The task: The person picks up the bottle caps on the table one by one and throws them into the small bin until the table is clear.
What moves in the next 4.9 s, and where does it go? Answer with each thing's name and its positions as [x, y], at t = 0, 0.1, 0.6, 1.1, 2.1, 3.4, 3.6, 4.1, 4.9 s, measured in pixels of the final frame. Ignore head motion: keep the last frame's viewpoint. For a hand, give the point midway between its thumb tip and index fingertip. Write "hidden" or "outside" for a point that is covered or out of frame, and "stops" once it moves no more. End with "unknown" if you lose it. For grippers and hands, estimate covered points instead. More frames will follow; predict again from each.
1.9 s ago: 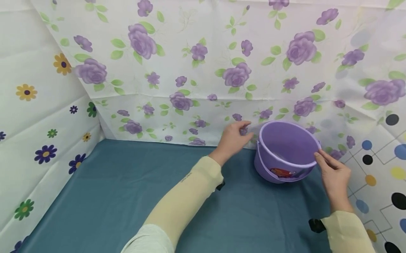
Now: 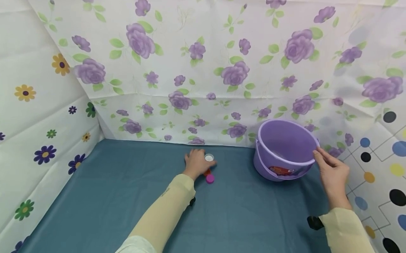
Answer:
white bottle cap: [209, 157] [209, 157] [209, 157] [208, 157] [200, 150] [217, 140] [221, 137] [233, 134] [267, 135]
left hand: [208, 156] [208, 157] [208, 158] [206, 157] [200, 149] [217, 139] [221, 138] [232, 134] [265, 135]

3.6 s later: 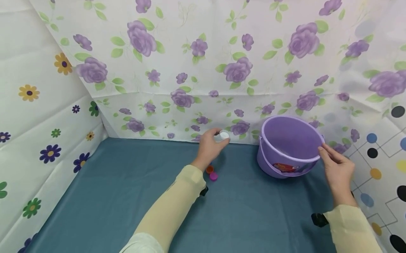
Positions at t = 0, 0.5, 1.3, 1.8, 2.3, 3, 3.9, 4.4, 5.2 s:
white bottle cap: [224, 135] [236, 132] [271, 132] hidden hidden hidden hidden hidden hidden
left hand: [224, 136] [235, 132] [269, 132] [278, 137] [266, 132] [214, 132] [203, 159] [207, 161] [206, 160]

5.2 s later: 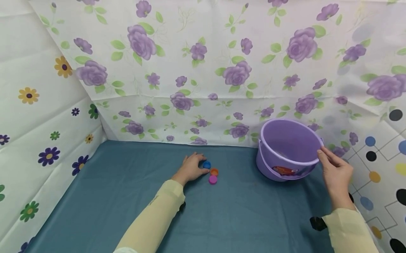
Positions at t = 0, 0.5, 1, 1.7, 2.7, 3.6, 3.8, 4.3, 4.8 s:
blue bottle cap: [207, 165] [206, 165] [205, 164] [198, 149] [219, 139] [246, 132] [255, 130] [276, 132] [278, 142]
left hand: [206, 163] [205, 163] [204, 162] [197, 149] [218, 140] [244, 133] [253, 131] [273, 134] [276, 139]

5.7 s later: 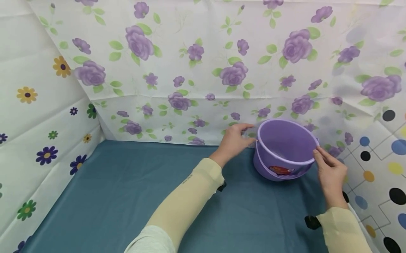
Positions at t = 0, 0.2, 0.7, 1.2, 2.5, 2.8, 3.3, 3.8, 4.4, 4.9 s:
pink bottle cap: [211, 179] [211, 179] [211, 179] [211, 179] [208, 176] [206, 176] [202, 174] [196, 163] [194, 150] [203, 146]
left hand: [251, 132] [235, 130] [210, 138] [206, 161] [207, 174] [206, 175] [202, 174] [196, 162] [194, 150] [203, 146]

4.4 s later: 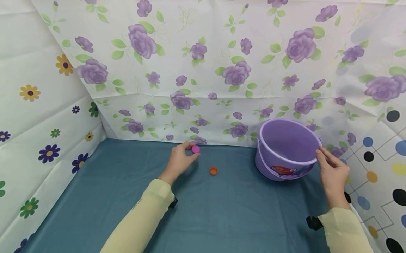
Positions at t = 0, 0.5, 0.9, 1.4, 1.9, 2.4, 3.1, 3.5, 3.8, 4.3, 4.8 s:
pink bottle cap: [195, 149] [205, 146] [218, 142] [243, 139] [266, 136] [280, 143] hidden hidden hidden hidden hidden
left hand: [196, 149] [205, 146] [219, 142] [243, 138] [265, 136] [279, 144] [276, 142] [247, 133] [230, 134] [216, 145] [213, 158]

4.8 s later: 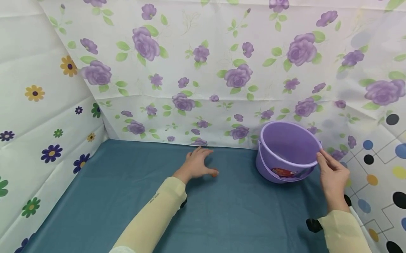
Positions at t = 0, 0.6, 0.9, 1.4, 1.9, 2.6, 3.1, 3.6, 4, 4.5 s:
orange bottle cap: [215, 173] [215, 173] [215, 173] [214, 172] [211, 168] [205, 158] [205, 154] [211, 149] [220, 146] [235, 142]
left hand: [214, 159] [213, 168] [213, 170] [213, 173] [210, 169] [205, 159] [204, 155] [211, 150] [220, 146] [235, 143]

